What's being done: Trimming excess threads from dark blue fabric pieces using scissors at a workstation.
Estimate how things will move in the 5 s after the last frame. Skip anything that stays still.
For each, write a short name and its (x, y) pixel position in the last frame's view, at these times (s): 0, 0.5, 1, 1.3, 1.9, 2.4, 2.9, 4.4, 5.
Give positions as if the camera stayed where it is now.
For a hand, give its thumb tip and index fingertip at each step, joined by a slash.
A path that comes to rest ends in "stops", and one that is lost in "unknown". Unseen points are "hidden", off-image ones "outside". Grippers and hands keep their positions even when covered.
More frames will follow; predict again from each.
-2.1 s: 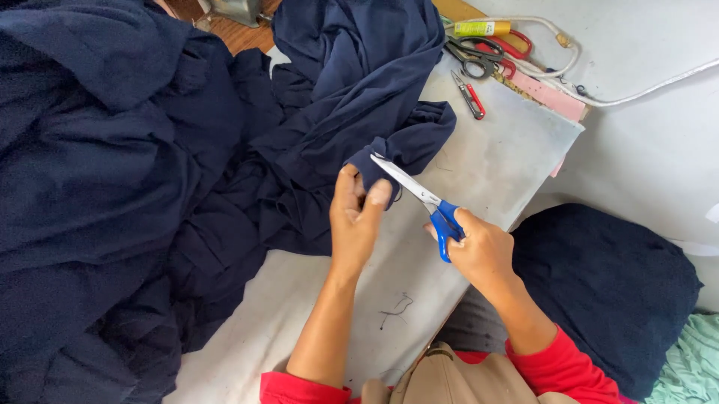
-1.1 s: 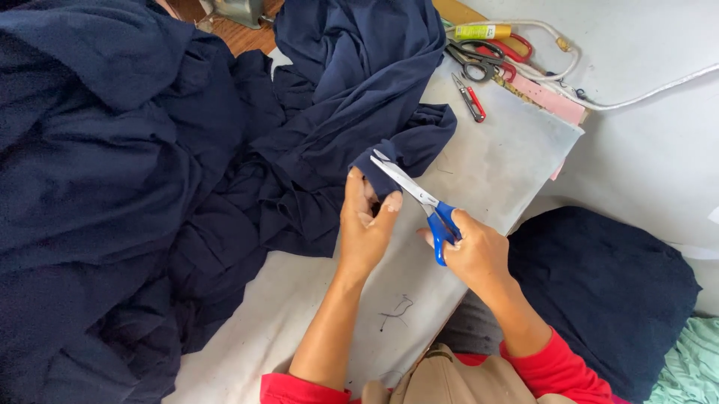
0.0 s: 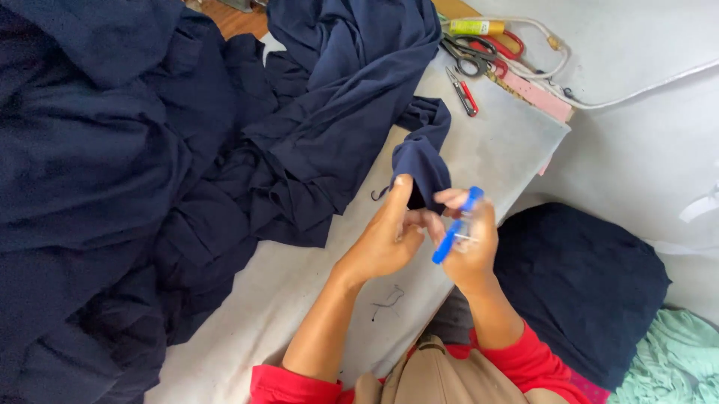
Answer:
blue-handled scissors: (463, 224) (511, 197) (587, 42) (418, 46) (388, 81) (437, 52) (534, 26) (354, 14) (421, 87)
dark blue garment: (359, 90) (350, 87) (359, 78) (365, 73) (376, 86) (363, 89) (375, 92) (402, 101) (383, 109)
left hand: (416, 226)/(413, 177) (412, 215)/(394, 159) (299, 166)/(286, 134) (362, 189)/(374, 179) (353, 187)/(360, 178) (399, 189)/(376, 144) (353, 172)/(364, 146) (372, 183)/(371, 166) (342, 168)/(330, 144)
right hand: (425, 211)/(448, 209) (433, 219)/(461, 207) (540, 57)/(552, 48) (386, 99)/(390, 89) (376, 134)/(406, 117) (397, 130)/(410, 111) (445, 112)/(462, 93) (327, 71)/(335, 67) (383, 160)/(393, 154)

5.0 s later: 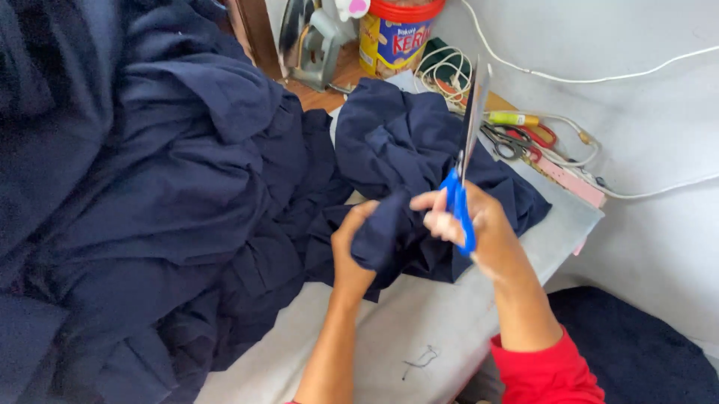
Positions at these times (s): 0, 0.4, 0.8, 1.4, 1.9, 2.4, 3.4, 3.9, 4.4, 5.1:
blue-handled scissors: (462, 166) (383, 173) (406, 137) (436, 153) (418, 186) (516, 142) (507, 279) (486, 295) (484, 284) (488, 283)
dark blue garment: (427, 180) (429, 180) (426, 186) (424, 166) (445, 171) (440, 172) (444, 183) (451, 177) (453, 173) (456, 172)
left hand: (386, 224)/(378, 203) (345, 203)/(341, 194) (272, 210)/(267, 201) (362, 217)/(341, 210) (393, 257)/(380, 248) (408, 233)/(402, 228) (416, 239)/(410, 235) (416, 231)/(396, 198) (428, 243)/(420, 216) (437, 247)/(428, 219)
right hand: (424, 221)/(433, 217) (378, 221)/(385, 204) (427, 166)/(427, 155) (401, 215)/(407, 202) (400, 220)/(407, 210) (494, 155)/(510, 149) (488, 322)/(494, 308) (492, 333)/(512, 321) (503, 329)/(513, 313) (507, 318)/(515, 308)

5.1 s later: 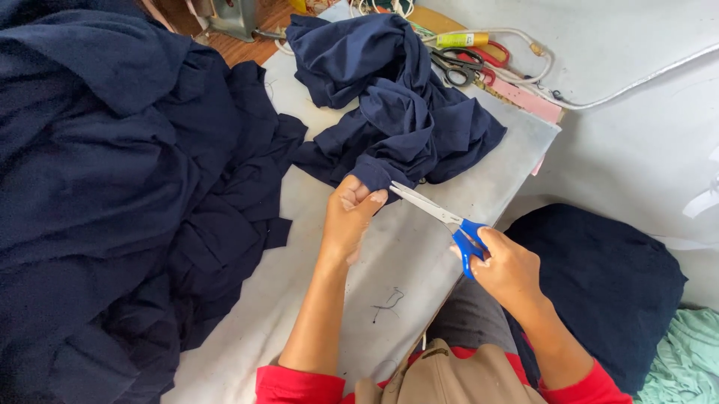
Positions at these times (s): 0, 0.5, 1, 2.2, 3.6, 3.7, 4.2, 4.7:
blue-handled scissors: (449, 219) (444, 215) (431, 209) (422, 203) (420, 198) stops
left hand: (387, 193)/(377, 166) (391, 196)/(380, 164) (378, 191)/(367, 162) (378, 185)/(361, 160) (380, 186)/(356, 157) (383, 185)/(355, 154) (390, 196)/(355, 154) (377, 182)/(355, 154)
right hand: (470, 249)/(476, 239) (467, 247)/(469, 238) (450, 245)/(455, 233) (436, 239)/(447, 234) (434, 229)/(446, 230) (428, 231)/(444, 230) (423, 231)/(443, 229) (419, 231)/(438, 229)

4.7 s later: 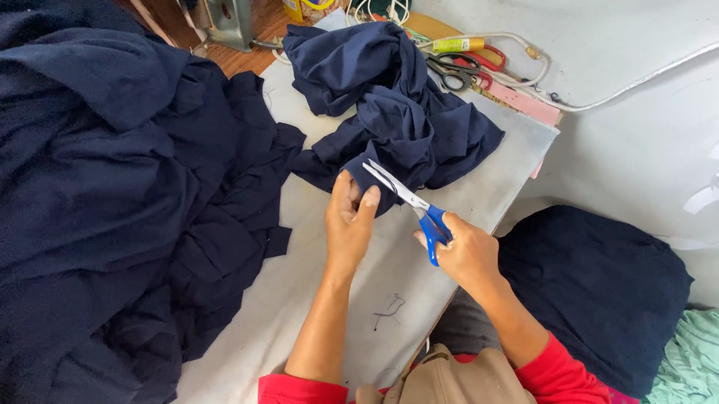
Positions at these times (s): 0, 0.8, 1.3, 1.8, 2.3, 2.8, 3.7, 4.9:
left hand: (377, 189)/(355, 160) (385, 200)/(350, 165) (383, 190)/(355, 155) (387, 193)/(356, 157) (393, 207)/(355, 160) (383, 193)/(357, 160) (382, 193)/(356, 160) (397, 217)/(352, 166)

